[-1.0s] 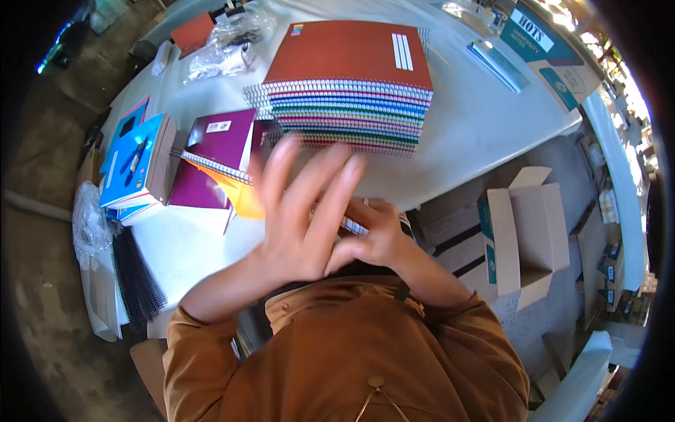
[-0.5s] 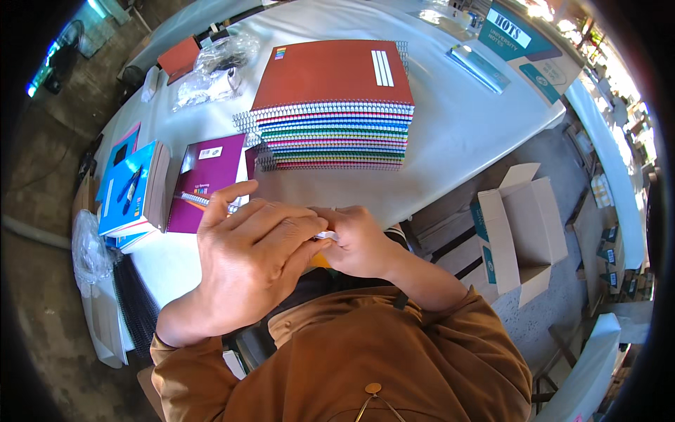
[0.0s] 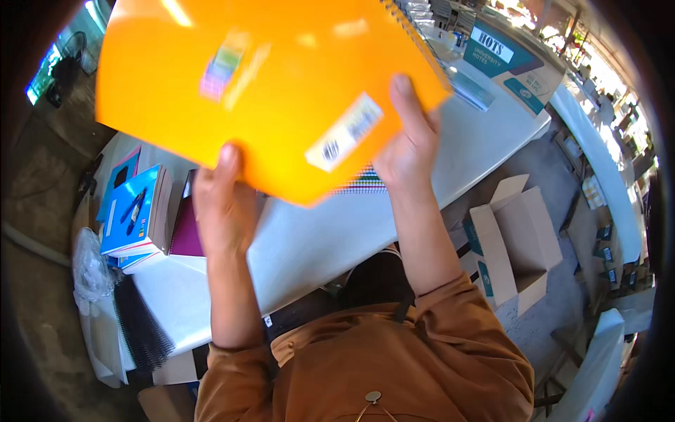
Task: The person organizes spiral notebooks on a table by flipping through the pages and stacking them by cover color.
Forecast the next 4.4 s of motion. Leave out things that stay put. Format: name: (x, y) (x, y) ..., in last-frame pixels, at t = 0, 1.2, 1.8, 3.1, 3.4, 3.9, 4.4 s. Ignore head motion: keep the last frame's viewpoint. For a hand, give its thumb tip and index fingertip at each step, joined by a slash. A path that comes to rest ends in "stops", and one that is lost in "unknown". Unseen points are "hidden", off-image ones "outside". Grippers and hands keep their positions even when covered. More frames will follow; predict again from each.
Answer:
orange-yellow spiral notebook: (269, 84) (327, 94) (332, 99) stops
purple notebook: (188, 224) (188, 224) (188, 224) (199, 238) (195, 241) (212, 231) (227, 257)
left hand: (222, 145)/(229, 120) (256, 116)/(254, 121) (255, 114)/(257, 129) (215, 259)/(216, 235) (208, 267)/(214, 249) (209, 258)/(214, 243) (197, 217)/(178, 215)
right hand: (403, 82)/(399, 61) (385, 101)/(393, 85) (400, 102)/(391, 107) (250, 161)/(223, 193) (213, 161)/(210, 185) (231, 203)/(221, 200) (245, 228)/(242, 231)

